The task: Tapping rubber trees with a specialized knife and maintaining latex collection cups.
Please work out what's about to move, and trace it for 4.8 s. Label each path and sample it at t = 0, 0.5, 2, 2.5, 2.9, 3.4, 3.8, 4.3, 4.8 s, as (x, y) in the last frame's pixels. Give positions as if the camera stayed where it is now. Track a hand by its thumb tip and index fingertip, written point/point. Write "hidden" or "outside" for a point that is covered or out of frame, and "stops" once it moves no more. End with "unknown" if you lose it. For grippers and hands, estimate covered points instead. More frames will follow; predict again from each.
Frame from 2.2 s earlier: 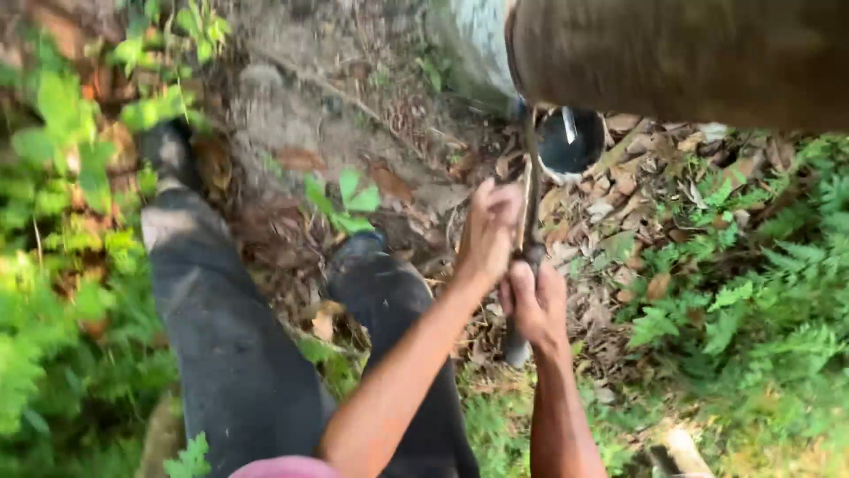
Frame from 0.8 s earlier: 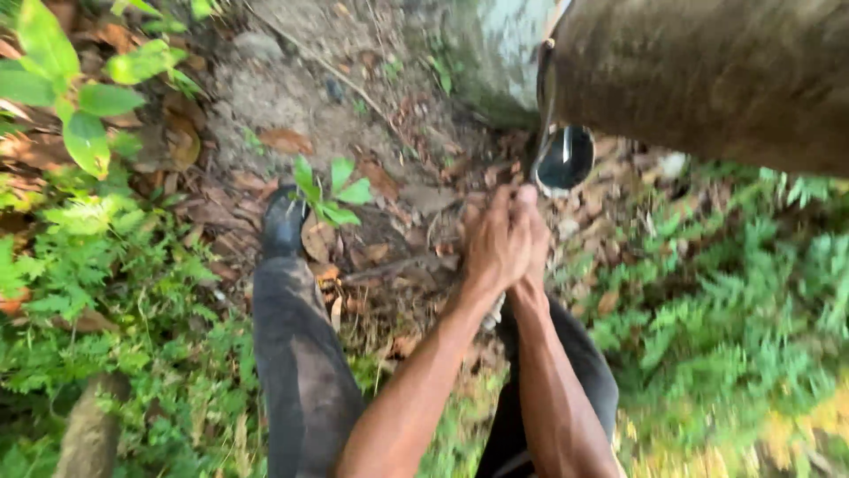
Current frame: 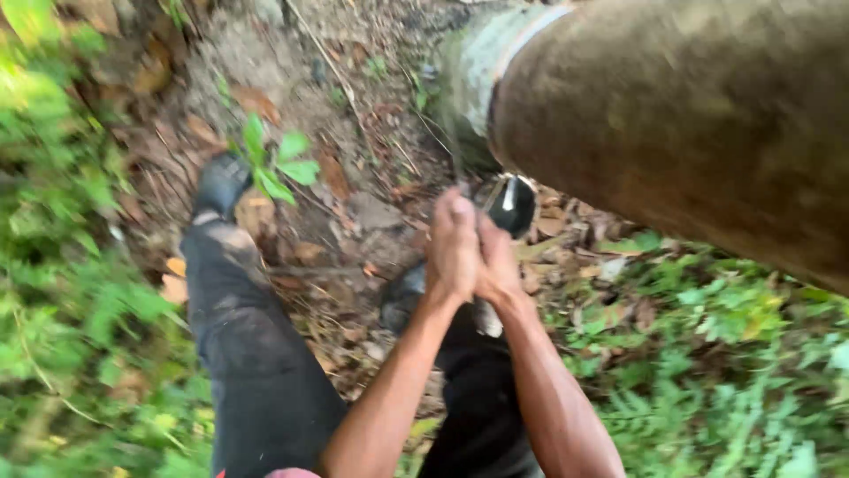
rubber tapping knife: (463, 193) (480, 163) (522, 215) (533, 187) (575, 253) (561, 214) (543, 173) (580, 188) (581, 195)
left hand: (463, 196)/(459, 182) (466, 174)/(467, 164) (514, 229)/(525, 231) (531, 210)/(542, 207) (538, 240)/(566, 232) (551, 279)/(543, 277) (540, 212)/(524, 192) (581, 205)/(579, 197) (584, 209)/(580, 195)
right hand: (450, 229)/(458, 204) (440, 215)/(430, 215) (516, 219)/(503, 215) (534, 203)/(527, 216) (572, 267)/(574, 259) (556, 235)/(558, 227) (541, 205)/(532, 211) (567, 201)/(565, 208) (575, 205)/(570, 216)

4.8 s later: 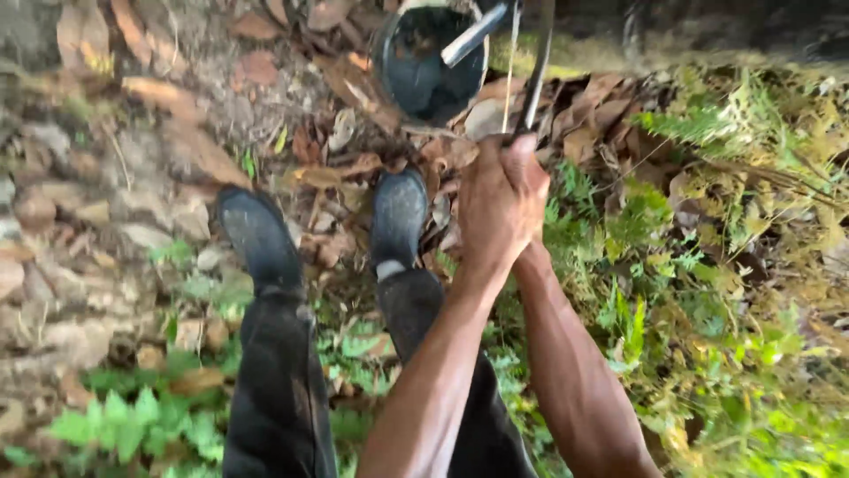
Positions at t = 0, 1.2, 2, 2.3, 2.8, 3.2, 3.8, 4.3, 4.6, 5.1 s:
rubber tapping knife: (524, 129) (526, 133) (522, 147) (553, 172) (434, 180) (525, 214) (509, 105) (506, 101) (594, 239) (547, 284)
thin strip of bark: (511, 73) (511, 73) (511, 73) (493, 99) (450, 153) (407, 205) (366, 180) (374, 213) hidden hidden
left hand: (530, 134)/(518, 133) (524, 148)/(510, 140) (523, 160)/(516, 159) (483, 133)/(500, 140) (373, 186)/(373, 175) (404, 255)/(408, 236) (396, 243)/(376, 205) (439, 242)/(416, 219) (474, 198)/(443, 171) (433, 238)/(405, 204)
right hand: (498, 145)/(477, 157) (510, 159)/(500, 177) (506, 194)/(510, 199) (518, 191)/(521, 213) (398, 200)/(405, 180) (452, 240)/(470, 235) (481, 109)/(500, 107) (477, 97)/(500, 93) (532, 230)/(549, 232) (486, 288)/(509, 292)

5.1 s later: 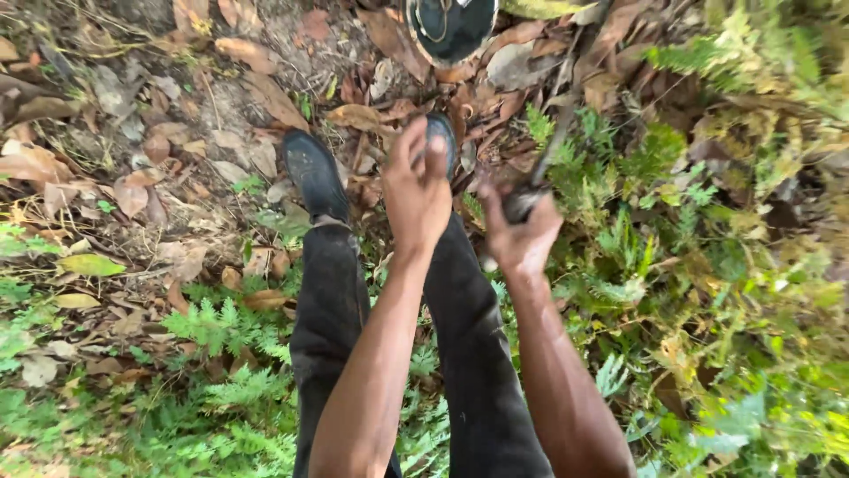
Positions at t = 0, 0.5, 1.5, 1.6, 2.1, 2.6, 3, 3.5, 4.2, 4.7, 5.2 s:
rubber tapping knife: (533, 183) (365, 296) hidden hidden hidden hidden hidden hidden hidden hidden hidden
left hand: (439, 141)/(420, 120) (189, 352)/(224, 278) unknown
right hand: (484, 187)/(503, 192) (263, 354)/(317, 320) unknown

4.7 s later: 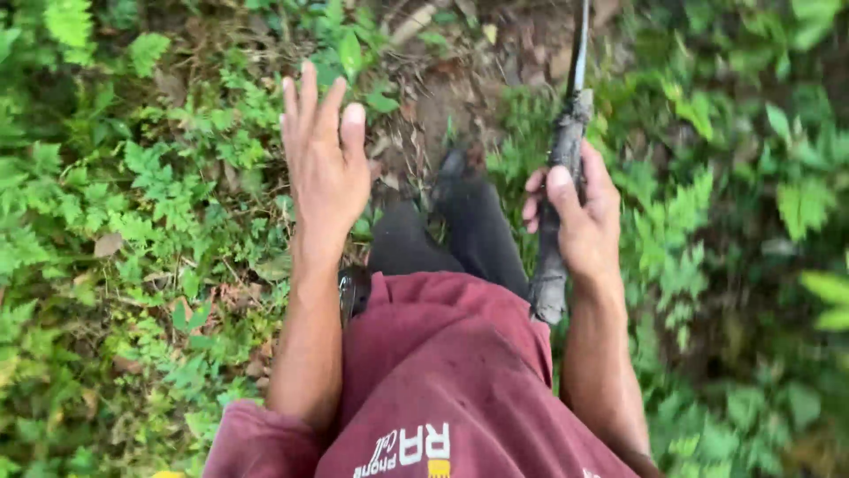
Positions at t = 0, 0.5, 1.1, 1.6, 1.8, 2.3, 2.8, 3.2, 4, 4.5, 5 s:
rubber tapping knife: (569, 133) outside outside outside outside (377, 215) (343, 352) (277, 383) (341, 390) (375, 383) (350, 399)
small leafy weed: hidden hidden hidden outside outside outside (338, 267) (335, 269) (327, 273) stops
left hand: (354, 110)/(339, 78) outside outside outside outside (368, 205)/(373, 208) (336, 266)/(328, 268) (306, 336)/(322, 326) (331, 348)/(344, 325) (366, 385)/(380, 379) (352, 402)/(357, 398)
right hand: (555, 169)/(562, 134) outside outside outside outside (386, 223)/(381, 227) (335, 348)/(334, 345) (267, 379)/(267, 375) (321, 387)/(349, 397) (362, 387)/(365, 374) (337, 393)/(361, 403)

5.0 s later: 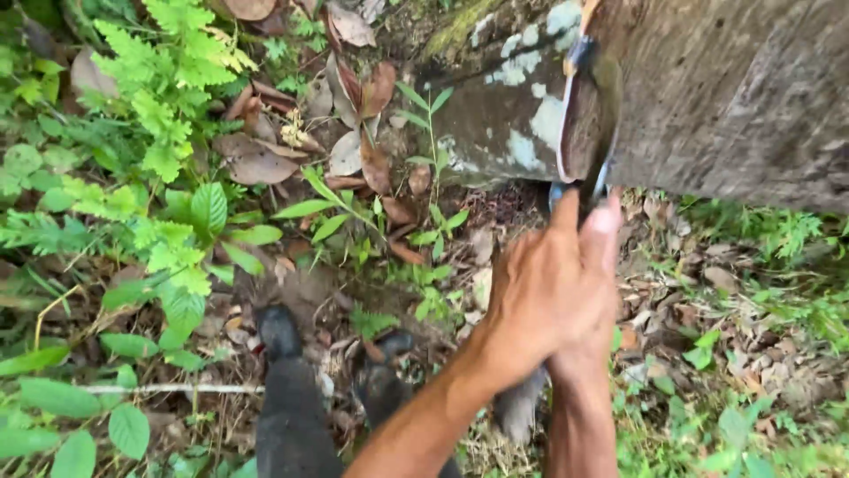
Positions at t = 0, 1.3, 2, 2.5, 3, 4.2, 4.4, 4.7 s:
rubber tapping knife: (589, 206) (594, 221) (596, 206) (579, 257) (583, 253) (594, 238) (578, 221) (568, 215)
left hand: (607, 199)/(587, 193) (599, 236)/(584, 208) (599, 221)/(586, 189) (586, 276)/(576, 240) (593, 275)/(577, 244) (610, 268)/(579, 235) (597, 252)/(560, 224) (583, 254)/(554, 222)
right hand: (564, 233)/(607, 186) (567, 281)/(610, 226) (572, 253)/(607, 206) (569, 279)/(596, 241) (574, 289)/(597, 250) (585, 284)/(580, 270) (563, 258)/(560, 257) (556, 248)/(540, 260)

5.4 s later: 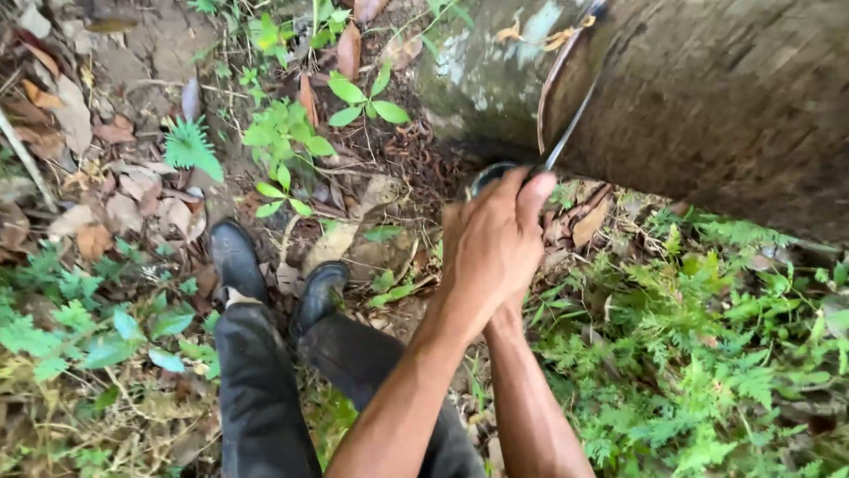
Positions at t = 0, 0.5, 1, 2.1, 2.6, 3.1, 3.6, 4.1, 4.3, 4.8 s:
rubber tapping knife: (541, 170) (536, 191) (526, 202) (566, 193) (585, 192) (601, 179) (599, 172) (600, 183) (601, 193) (605, 199)
left hand: (530, 180)/(527, 170) (521, 201)/(526, 195) (539, 226)/(542, 216) (571, 230)/(568, 211) (596, 222)/(597, 207) (608, 215)/(606, 200) (604, 212)/(606, 195) (609, 210)/(607, 192) (608, 216)/(608, 198) (612, 218)/(608, 197)
right hand: (491, 215)/(465, 224) (514, 223)/(484, 230) (524, 229)/(501, 232) (545, 234)/(531, 232) (578, 214)/(567, 213) (610, 187)/(598, 190) (641, 183)/(627, 190) (628, 217)/(613, 226) (617, 221)/(602, 231) (606, 219)/(592, 233)

